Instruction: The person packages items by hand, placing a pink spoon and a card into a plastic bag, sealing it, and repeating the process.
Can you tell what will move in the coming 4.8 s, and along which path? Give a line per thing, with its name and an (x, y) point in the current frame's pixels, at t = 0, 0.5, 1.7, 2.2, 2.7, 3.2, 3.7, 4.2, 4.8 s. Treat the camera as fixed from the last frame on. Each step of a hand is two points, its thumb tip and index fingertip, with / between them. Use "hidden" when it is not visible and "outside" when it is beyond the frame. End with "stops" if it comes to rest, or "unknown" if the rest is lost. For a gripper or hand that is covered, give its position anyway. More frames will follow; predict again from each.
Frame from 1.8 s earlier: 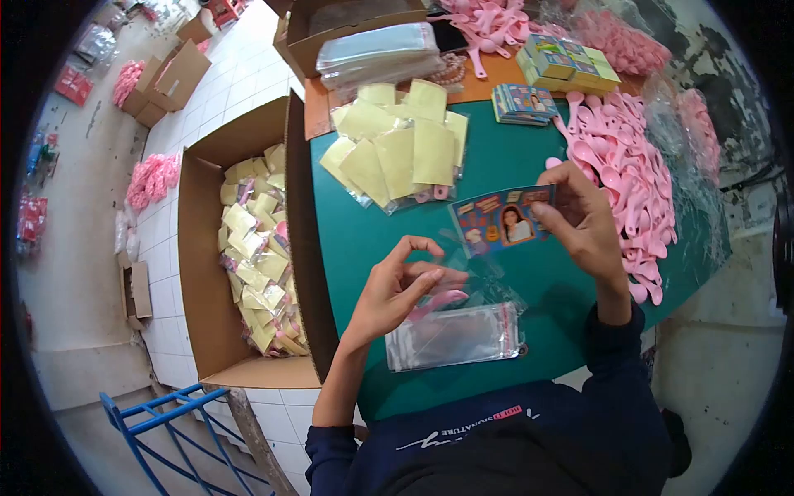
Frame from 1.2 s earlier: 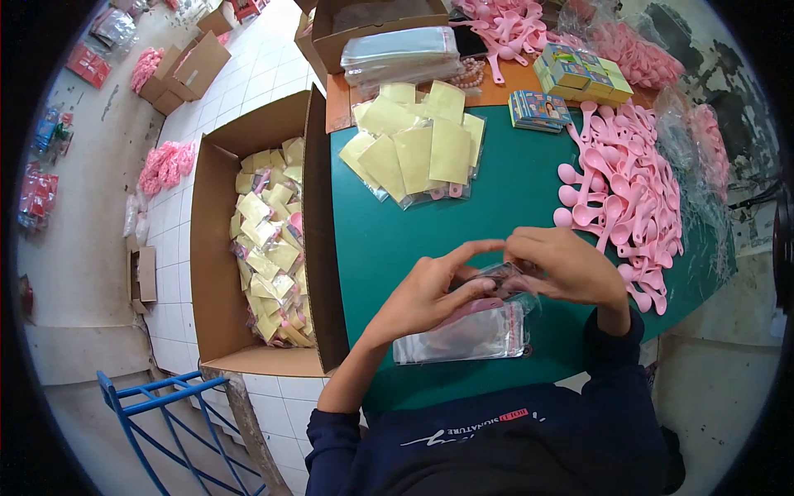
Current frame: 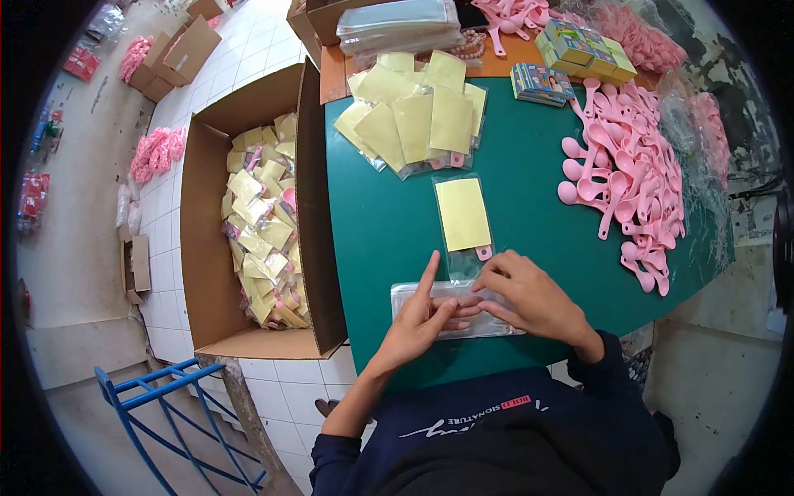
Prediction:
clear plastic bag: (464, 227) (465, 229) (466, 236) (461, 236) (454, 235) (427, 119) (412, 114) stops
pink plastic spoon: (483, 252) (483, 254) (488, 265) (487, 271) (483, 270) (444, 149) (433, 146) stops
picture card with yellow back: (463, 213) (464, 216) (465, 229) (460, 233) (453, 233) (425, 111) (411, 109) stops
clear plastic bag: hidden hidden hidden hidden hidden (467, 300) (459, 315) (457, 313) (474, 263)
pink plastic spoon: hidden hidden hidden hidden hidden hidden (583, 209) (513, 269) (486, 268)
left hand: (451, 298)/(434, 252) (452, 291)/(440, 250) (450, 293)/(457, 279) (460, 288)/(455, 284) (453, 286)/(443, 274) (446, 210)/(432, 164) (482, 277)/(482, 263) (475, 278)/(475, 244) (477, 244)/(480, 217)
right hand: (486, 308)/(481, 288) (468, 313)/(472, 301) (492, 283)/(497, 267) (498, 267)/(499, 266) (489, 258)/(488, 245) (581, 193)/(574, 165) (579, 220)/(576, 202) (532, 278)/(514, 257) (522, 249)/(523, 232)

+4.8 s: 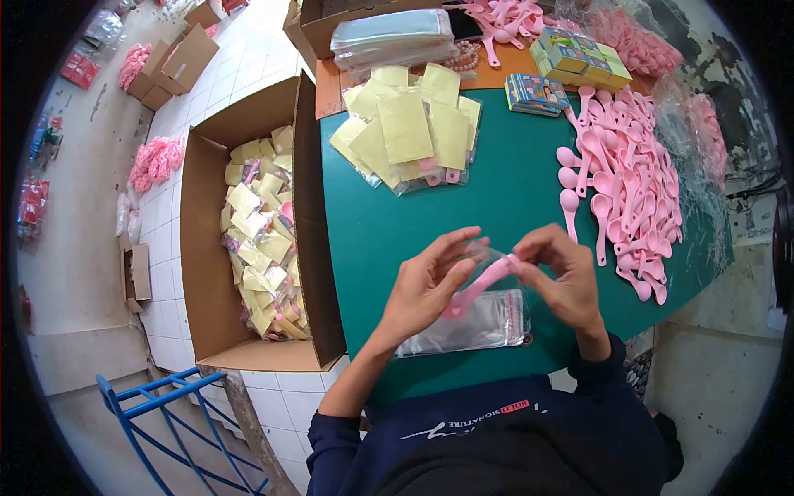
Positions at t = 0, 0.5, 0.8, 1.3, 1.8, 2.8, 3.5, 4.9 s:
clear plastic bag: (465, 285) (469, 269) (465, 259) (467, 262) (471, 280) (472, 281) (487, 301) (481, 292)
pink plastic spoon: (479, 285) (442, 295) (439, 292) (437, 294) (441, 302) (440, 300) (468, 308) (500, 300)
picture card with yellow back: hidden (537, 91) (537, 91) (538, 91) (547, 204) (518, 244) (503, 285) (471, 267)
left hand: (471, 262)/(474, 235) (445, 257)/(469, 254) (441, 248)/(465, 250) (446, 250)/(466, 250) (456, 262)/(474, 262) (457, 259)/(476, 260) (482, 285)/(493, 257) (437, 321)/(415, 271)
right hand: (514, 267)/(515, 250) (555, 79)/(557, 82) (558, 84)/(563, 82) (561, 90)/(563, 84) (580, 198)/(578, 186) (555, 230)/(553, 219) (524, 278)/(535, 263) (503, 311)/(502, 286)

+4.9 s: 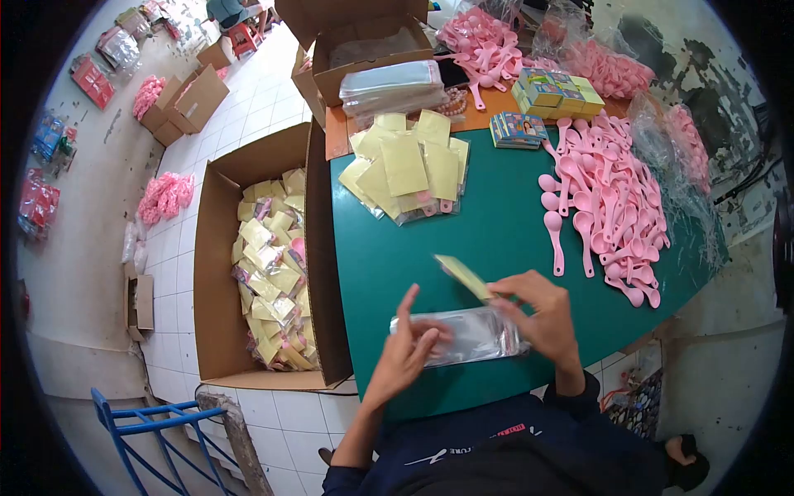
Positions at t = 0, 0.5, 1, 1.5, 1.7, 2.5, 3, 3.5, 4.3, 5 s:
clear plastic bag: (469, 281) (450, 300) (452, 301) (450, 295) (446, 289) (454, 301) (452, 302) (450, 304) (408, 132) (408, 132)
pink plastic spoon: (491, 301) (482, 308) (474, 314) (466, 319) (459, 314) (478, 324) (476, 332) (471, 335) (432, 144) (432, 144)
picture card with yellow back: (464, 277) (450, 290) (451, 292) (449, 283) (445, 278) (452, 294) (452, 299) (449, 301) (404, 129) (404, 129)
pink plastic spoon: (556, 239) (556, 239) (556, 239) (556, 239) (556, 239) (556, 239) (556, 239) (556, 239) (551, 243) (526, 311)
left hand: (437, 329)/(415, 287) (436, 351)/(427, 311) (426, 360)/(425, 326) (433, 334)/(433, 312) (433, 338)/(444, 327) (449, 345)/(443, 334) (448, 340)/(441, 338) (441, 336)/(436, 326) (483, 321)/(486, 299) (470, 296)/(468, 288)
right hand: (495, 312)/(491, 289) (458, 367)/(458, 348) (453, 375)/(456, 359) (529, 349)/(526, 336) (633, 208)/(631, 200) (489, 330)/(489, 320) (481, 314)/(486, 311) (476, 320)/(473, 298) (559, 263)/(562, 245) (554, 301)/(553, 296)

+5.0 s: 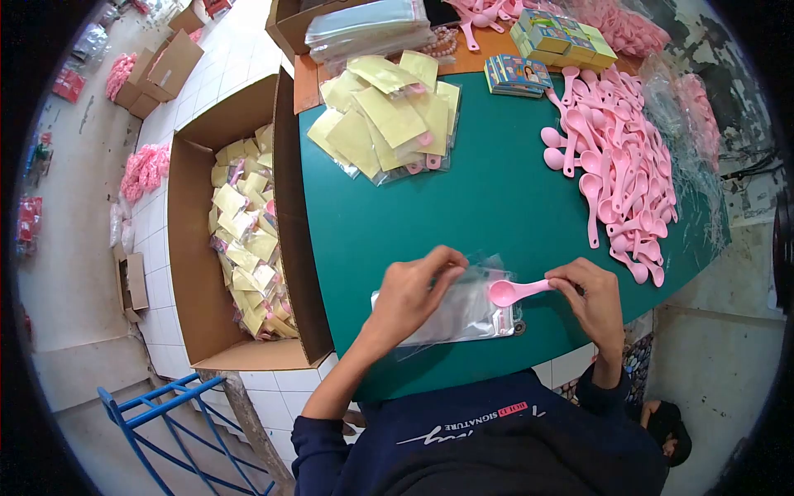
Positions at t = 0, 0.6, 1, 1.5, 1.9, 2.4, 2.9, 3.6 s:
clear plastic bag: (453, 304) (435, 311) (441, 269) (429, 249) (425, 227) (454, 249) (463, 263) (486, 258)
pink plastic spoon: (524, 290) (500, 252) (470, 249) (430, 241) (413, 262) (448, 266) (464, 278) (485, 255)
picture card with yellow back: hidden hidden hidden (510, 66) (519, 78) (482, 224) (460, 257) (479, 248)
left hand: (460, 272)/(457, 262) (451, 269)/(450, 247) (457, 248)/(460, 218) (412, 226)/(436, 218) (399, 210)/(425, 209) (467, 226)/(479, 208) (440, 297)/(433, 221) (407, 298)/(383, 257)
right hand: (556, 281)/(555, 275) (542, 208)/(536, 205) (494, 203)/(497, 193) (516, 51)/(511, 59) (531, 62)/(536, 57) (500, 225)/(505, 200) (500, 258)/(517, 237) (508, 270)/(505, 252)

